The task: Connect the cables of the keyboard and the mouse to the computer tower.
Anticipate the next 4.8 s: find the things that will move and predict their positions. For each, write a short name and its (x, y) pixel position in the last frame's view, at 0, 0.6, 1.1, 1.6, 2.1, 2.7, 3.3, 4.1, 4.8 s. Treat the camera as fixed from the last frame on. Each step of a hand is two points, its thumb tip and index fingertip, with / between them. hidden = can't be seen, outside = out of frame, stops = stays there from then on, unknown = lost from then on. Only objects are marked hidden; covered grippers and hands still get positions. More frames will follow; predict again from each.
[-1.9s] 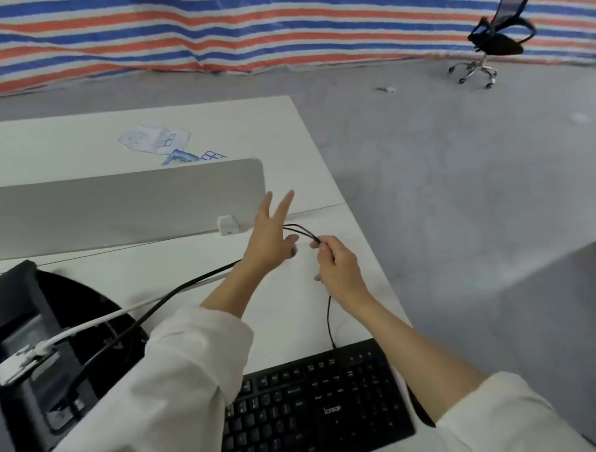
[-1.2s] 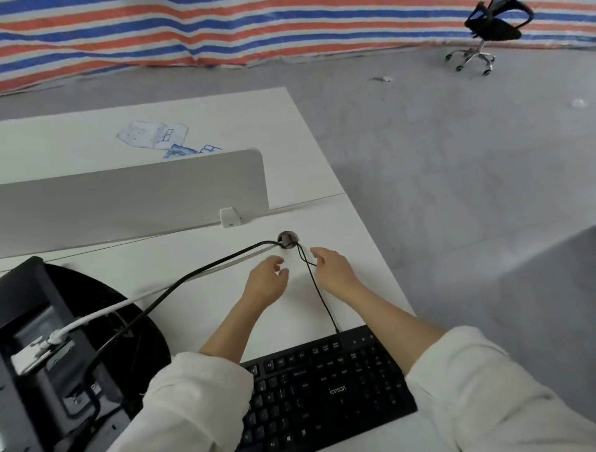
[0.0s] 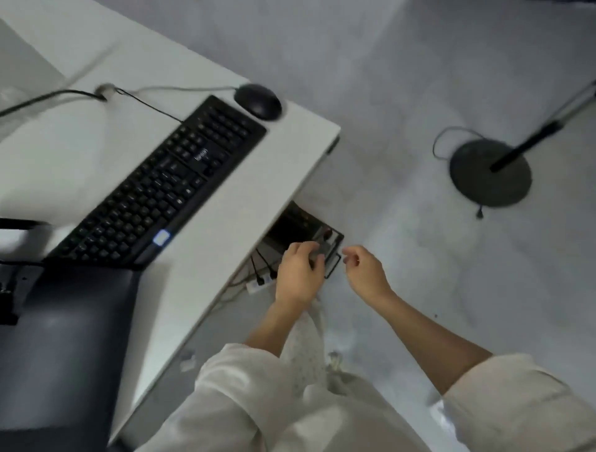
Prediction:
thin black USB cable: (149, 105) (149, 105) (149, 105) (149, 105) (231, 235) (244, 258) (273, 250) (302, 223) (300, 233)
thin black USB cable: (182, 89) (182, 89) (182, 89) (182, 89) (233, 235) (243, 259) (273, 252) (302, 224) (300, 234)
left hand: (320, 254)/(316, 244) (278, 301)/(277, 297) (233, 264)/(231, 258) (219, 241)/(220, 230) (229, 238)/(229, 234) (238, 253)/(231, 260) (269, 246)/(267, 250) (270, 215)/(269, 214) (289, 227)/(292, 233)
right hand: (350, 257)/(343, 250) (320, 316)/(315, 312) (264, 276)/(261, 271) (235, 260)/(234, 250) (244, 259)/(244, 251) (256, 266)/(252, 259) (277, 256)/(272, 260) (319, 242)/(311, 246) (311, 243)/(305, 247)

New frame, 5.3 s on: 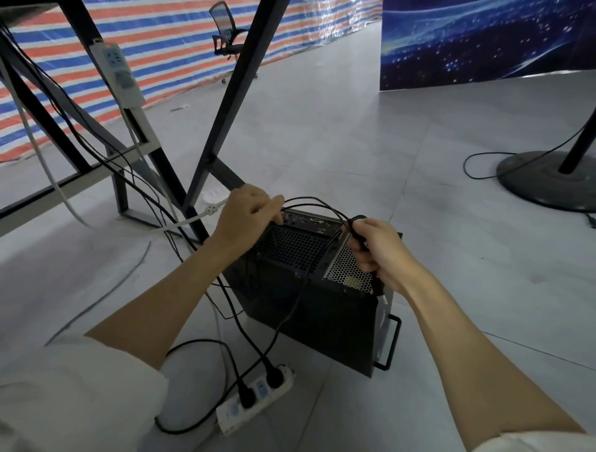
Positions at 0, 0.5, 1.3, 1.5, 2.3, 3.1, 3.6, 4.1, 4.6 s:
thin black USB cable: (312, 199) (318, 222) (276, 202) (309, 178) (315, 189) (316, 186) (310, 173) (304, 178) (307, 178)
thin black USB cable: (312, 205) (328, 229) (331, 221) (342, 226) stops
left hand: (279, 196)/(281, 222) (315, 205)/(322, 219) (258, 197)/(258, 196) (280, 181)/(286, 181) (294, 204)/(299, 201) (294, 205)/(297, 202) (286, 200)/(289, 196) (298, 200)/(290, 204) (301, 205)/(290, 211)
right hand: (352, 226)/(345, 233) (331, 214)/(337, 222) (347, 221)/(338, 217) (357, 220)/(346, 217) (357, 227)/(349, 214) (365, 224)/(357, 210) stops

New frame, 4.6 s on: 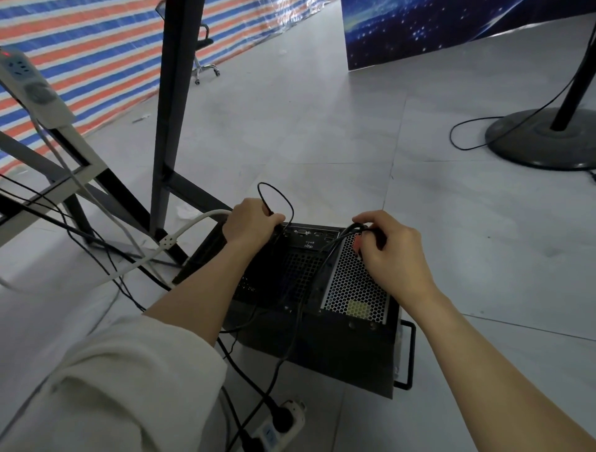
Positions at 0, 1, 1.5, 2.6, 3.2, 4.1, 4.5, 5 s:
thin black USB cable: (277, 191) (192, 140) (200, 213) stops
thin black USB cable: (335, 242) (317, 207) (319, 209) (248, 238) (263, 237) (265, 231) (269, 232) (270, 233)
left hand: (281, 215)/(269, 225) (153, 131)/(158, 128) (212, 176)/(213, 153) (254, 224)/(261, 223) (258, 225)/(270, 225) (263, 228)/(271, 225) (261, 222)/(268, 219) (263, 218)/(268, 220)
right hand: (365, 231)/(349, 218) (358, 188)/(352, 182) (316, 209)/(321, 208) (320, 240)/(321, 218) (320, 240)/(319, 223) stops

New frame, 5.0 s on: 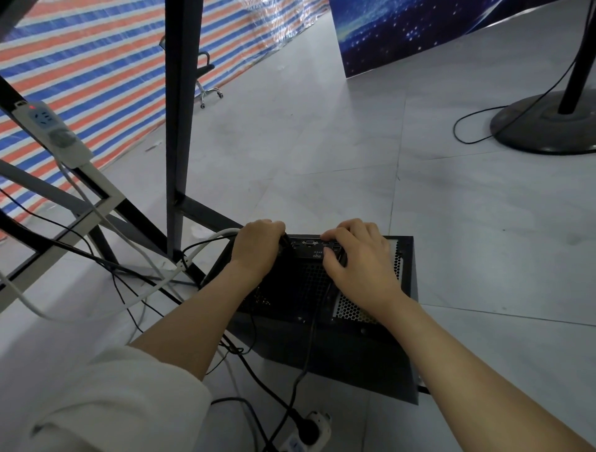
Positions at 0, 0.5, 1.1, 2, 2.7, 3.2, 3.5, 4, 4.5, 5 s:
thin black USB cable: (279, 246) (277, 244) (274, 243) (279, 247) (280, 245) (277, 245) (278, 245) (267, 249) (255, 253) (259, 247)
left hand: (271, 233)/(276, 233) (280, 226)/(278, 232) (269, 238)/(277, 228) (264, 235)/(273, 239) (265, 227)/(272, 235) (265, 241)/(277, 239) (256, 247)/(272, 243) (266, 237)/(269, 232) (264, 240)/(271, 239) (267, 233)/(270, 233)

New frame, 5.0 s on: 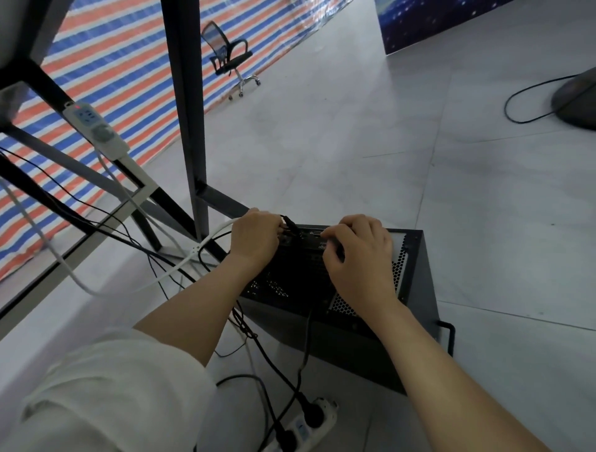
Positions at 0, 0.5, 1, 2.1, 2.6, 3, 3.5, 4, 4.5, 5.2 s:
black computer tower: (331, 300) (331, 300) (331, 300) (331, 300) (323, 287) (322, 295) (314, 295) (269, 280) (233, 274) (226, 269)
thin black USB cable: (280, 235) (290, 232) (292, 232) (207, 351) stops
left hand: (275, 223)/(280, 223) (284, 217)/(284, 215) (289, 221)/(285, 220) (451, 285)/(453, 265) (427, 321)/(428, 287) (377, 350)/(386, 320) (339, 283)/(338, 243) (242, 250)/(187, 224) (225, 257)/(176, 262) (200, 254)/(167, 266)
right hand: (332, 243)/(325, 239) (331, 245)/(326, 240) (331, 243)/(326, 237) (457, 330)/(461, 315) (436, 349)/(432, 354) (434, 347)/(429, 364) (434, 314)/(429, 340) (344, 272)/(353, 273) (261, 239)/(276, 250) (228, 226)/(241, 225)

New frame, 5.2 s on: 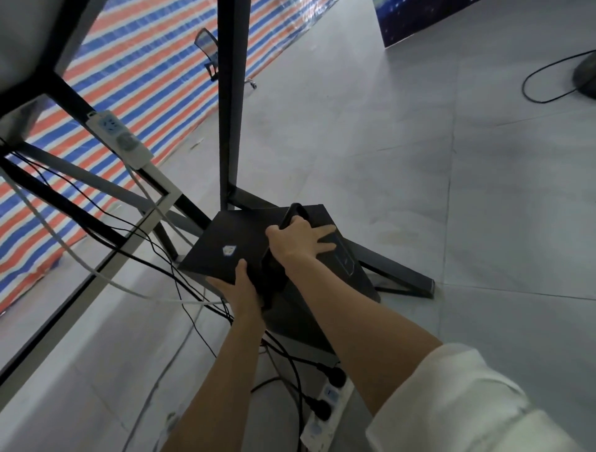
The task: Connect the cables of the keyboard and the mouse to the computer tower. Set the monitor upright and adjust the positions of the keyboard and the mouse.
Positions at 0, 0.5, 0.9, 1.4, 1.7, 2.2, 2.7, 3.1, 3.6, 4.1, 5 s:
black computer tower: (279, 270) (287, 254) (287, 254) (287, 254) (287, 254) hidden hidden hidden hidden hidden hidden
left hand: (244, 257)/(207, 272) (364, 369)/(351, 374) outside unknown
right hand: (275, 226)/(285, 224) (419, 342)/(411, 335) outside unknown

